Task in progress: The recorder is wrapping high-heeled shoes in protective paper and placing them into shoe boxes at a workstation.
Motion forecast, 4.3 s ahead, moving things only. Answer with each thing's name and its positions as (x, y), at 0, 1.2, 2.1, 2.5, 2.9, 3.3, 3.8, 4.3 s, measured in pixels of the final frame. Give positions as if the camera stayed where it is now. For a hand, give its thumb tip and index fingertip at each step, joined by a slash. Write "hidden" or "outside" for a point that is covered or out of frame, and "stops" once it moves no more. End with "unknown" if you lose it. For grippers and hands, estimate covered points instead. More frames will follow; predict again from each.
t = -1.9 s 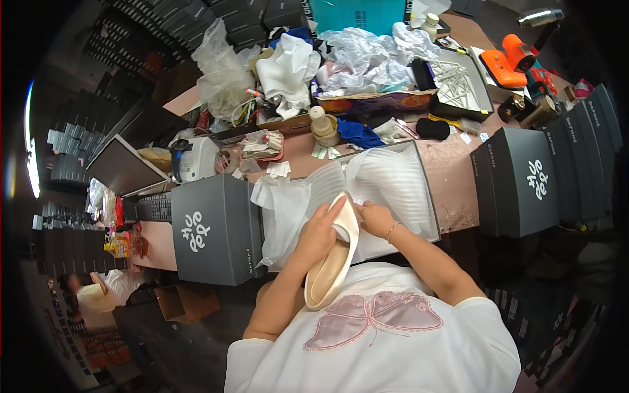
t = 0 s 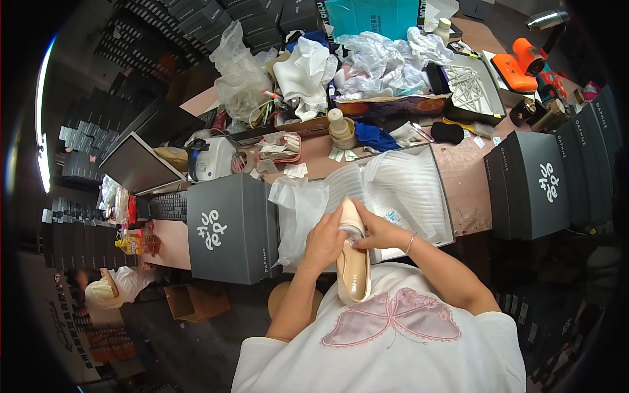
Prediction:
champagne satin high-heeled shoe: (353, 252) (322, 235) (323, 204) stops
champagne satin high-heeled shoe: hidden hidden hidden (419, 159) (394, 169) (406, 188) (382, 173) (348, 169)
white protective shoe bag: hidden hidden (412, 160) (429, 149) (427, 175) (425, 193) (410, 170) (367, 161)
ribbed white foam sheet: (398, 195) (397, 193) (460, 164) stops
left hand: (340, 232)/(337, 205) (314, 222)/(301, 196) (445, 258)/(447, 251) (390, 213)/(394, 208) (375, 210)/(391, 201) (387, 241)/(378, 220) (386, 245)/(378, 211) (327, 224)/(349, 202)
right hand: (353, 240)/(352, 199) (374, 219)/(376, 183) (399, 193)/(396, 173) (428, 165)/(419, 157) (421, 170)/(402, 175) (421, 194)/(413, 185) (403, 199)/(409, 184) (393, 237)/(392, 227)

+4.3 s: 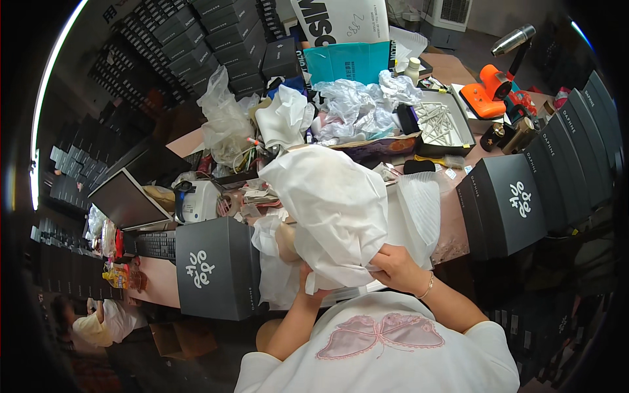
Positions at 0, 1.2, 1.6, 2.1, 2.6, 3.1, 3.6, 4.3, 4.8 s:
champagne satin high-heeled shoe: (326, 211) (455, 193) (362, 236) (357, 234) (363, 249) (366, 263) (371, 271) (369, 266) (355, 265)
white protective shoe bag: (332, 211) (394, 218) (407, 213) stops
white shoe support stick: hidden (465, 194) (369, 245) hidden hidden hidden hidden hidden hidden
white paper toe insert: hidden (443, 173) (349, 222) hidden hidden hidden (366, 252) (371, 251) hidden
left hand: (309, 262)/(329, 242) (392, 264)/(389, 251) (355, 234)/(371, 230) (337, 232)/(359, 227) (337, 237)/(369, 232) (342, 248)/(371, 244) (347, 256)/(378, 256) (346, 253)/(373, 252) (332, 257)/(361, 253)
right hand: (371, 271)/(369, 262) (477, 218)/(484, 205) (393, 279)/(394, 256) (399, 246)/(406, 254) (371, 229)/(361, 222) (371, 249)/(362, 239) (376, 263)/(370, 253) (382, 263)/(384, 253) (380, 248)/(380, 243)

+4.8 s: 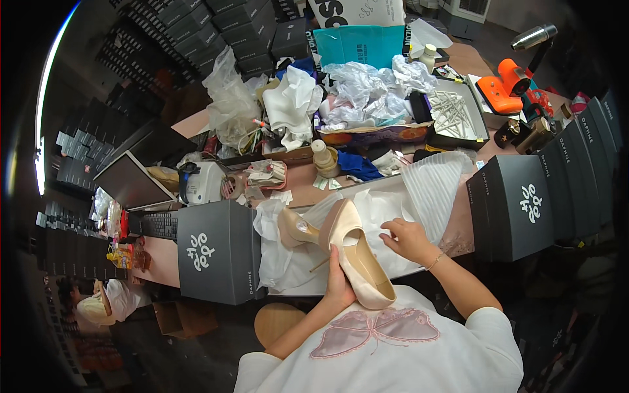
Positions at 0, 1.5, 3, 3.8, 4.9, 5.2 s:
champagne satin high-heeled shoe: (356, 255) (391, 246) (353, 269) (334, 260) (346, 255) (355, 250)
white paper toe insert: hidden (389, 207) (389, 207) (385, 208) (348, 244) (357, 239)
left hand: (333, 246)/(364, 243) (359, 273)/(336, 228) (320, 221)/(336, 226) (300, 224)/(316, 217) (348, 259)/(352, 253) (354, 256)/(356, 248)
right hand: (383, 239)/(384, 234) (381, 243)/(365, 218) (331, 253)/(336, 260) (377, 227)/(372, 223) (399, 226)/(392, 217) (376, 241)/(368, 229)

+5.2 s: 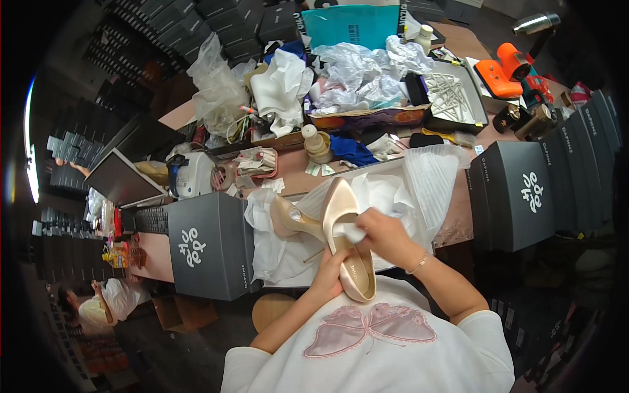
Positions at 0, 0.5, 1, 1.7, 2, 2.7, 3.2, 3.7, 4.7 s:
champagne satin high-heeled shoe: (293, 220) (293, 220) (293, 220) (282, 228) (294, 238) (374, 236) (422, 226) (418, 232) (455, 205)
champagne satin high-heeled shoe: (348, 241) (347, 242) (357, 239) (263, 262) (259, 266) (298, 258) (336, 233) (332, 240) (319, 237)
white paper toe insert: (350, 231) (344, 223) (353, 224) (248, 249) hidden hidden hidden hidden hidden
left hand: (347, 247)/(349, 238) (349, 255)/(345, 241) (364, 255)/(351, 232) (262, 272)/(273, 264) (256, 276)/(275, 266) (291, 275)/(312, 274) (332, 241)/(354, 250) (319, 252)/(333, 263) (320, 235)/(343, 238)
right hand: (370, 231)/(361, 218) (392, 217)/(385, 208) (363, 233)/(367, 219) (314, 252)/(313, 236) (311, 240)/(307, 221) (396, 247)/(383, 234) (428, 237)/(416, 229) (426, 246)/(412, 232) (462, 216)/(457, 196)

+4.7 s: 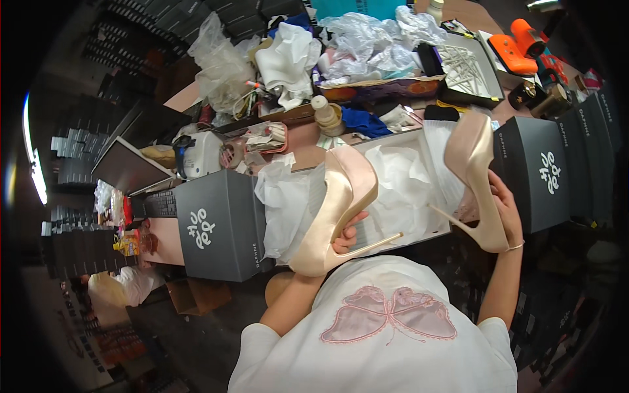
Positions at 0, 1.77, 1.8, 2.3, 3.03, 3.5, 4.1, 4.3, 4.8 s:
champagne satin high-heeled shoe: (477, 182) (462, 173) stops
champagne satin high-heeled shoe: (334, 211) (374, 216) (378, 217) (488, 167) (443, 296) outside (353, 342) (361, 352) (392, 389)
white protective shoe bag: (283, 206) (287, 213) (288, 213) (300, 209) (286, 217) (290, 216) (298, 287) (299, 281) (317, 349)
left hand: (335, 209)/(360, 212) (267, 166)/(265, 165) (273, 168)/(267, 169) (293, 145)/(294, 145) (272, 153)/(277, 150) (323, 251)/(327, 244) (290, 292)/(277, 279) (289, 286)/(279, 274) (331, 290)/(325, 280)
right hand: (483, 194)/(478, 172) (446, 239)/(416, 223) (446, 237)/(416, 222) (474, 208)/(444, 204) (465, 251)/(439, 239) (461, 293)/(418, 271) (377, 267)/(359, 254) (398, 246)/(376, 244) (417, 255)/(382, 259)

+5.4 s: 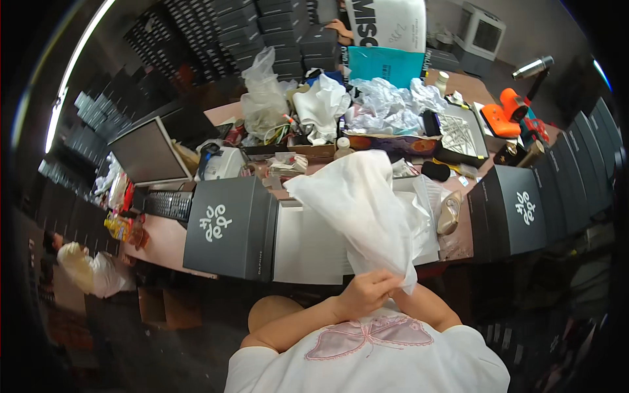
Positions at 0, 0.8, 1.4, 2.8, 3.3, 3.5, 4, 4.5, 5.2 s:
champagne satin high-heeled shoe: (449, 212) (449, 212) (449, 212) (449, 212) (458, 241) (467, 235) (384, 196) (344, 205) (385, 211)
champagne satin high-heeled shoe: (375, 221) (413, 189) (502, 202) (423, 206) (423, 206) (423, 206) hidden hidden hidden
white protective shoe bag: (360, 208) (401, 207) (484, 238) (396, 235) (396, 235) (396, 235) (396, 235) (396, 235) hidden
white protective shoe bag: (418, 216) (403, 223) (397, 226) (354, 136) (400, 160) (351, 146) (297, 116) (305, 164) (380, 166)
left hand: (396, 294)/(403, 283) (388, 256)/(384, 232) (381, 204)/(378, 200) (354, 181)/(358, 174) (385, 210)/(383, 207) (327, 193)/(326, 188) (289, 168)/(300, 150) (265, 214)/(270, 203) (396, 257)/(408, 249)
right hand: (372, 235)/(366, 217) (424, 226)/(408, 214) (479, 267)/(473, 251) (421, 249)/(430, 237) (450, 263)/(455, 255) (464, 258)/(471, 245) (442, 230)/(406, 216) (374, 197)/(344, 206) (402, 203)/(376, 198)

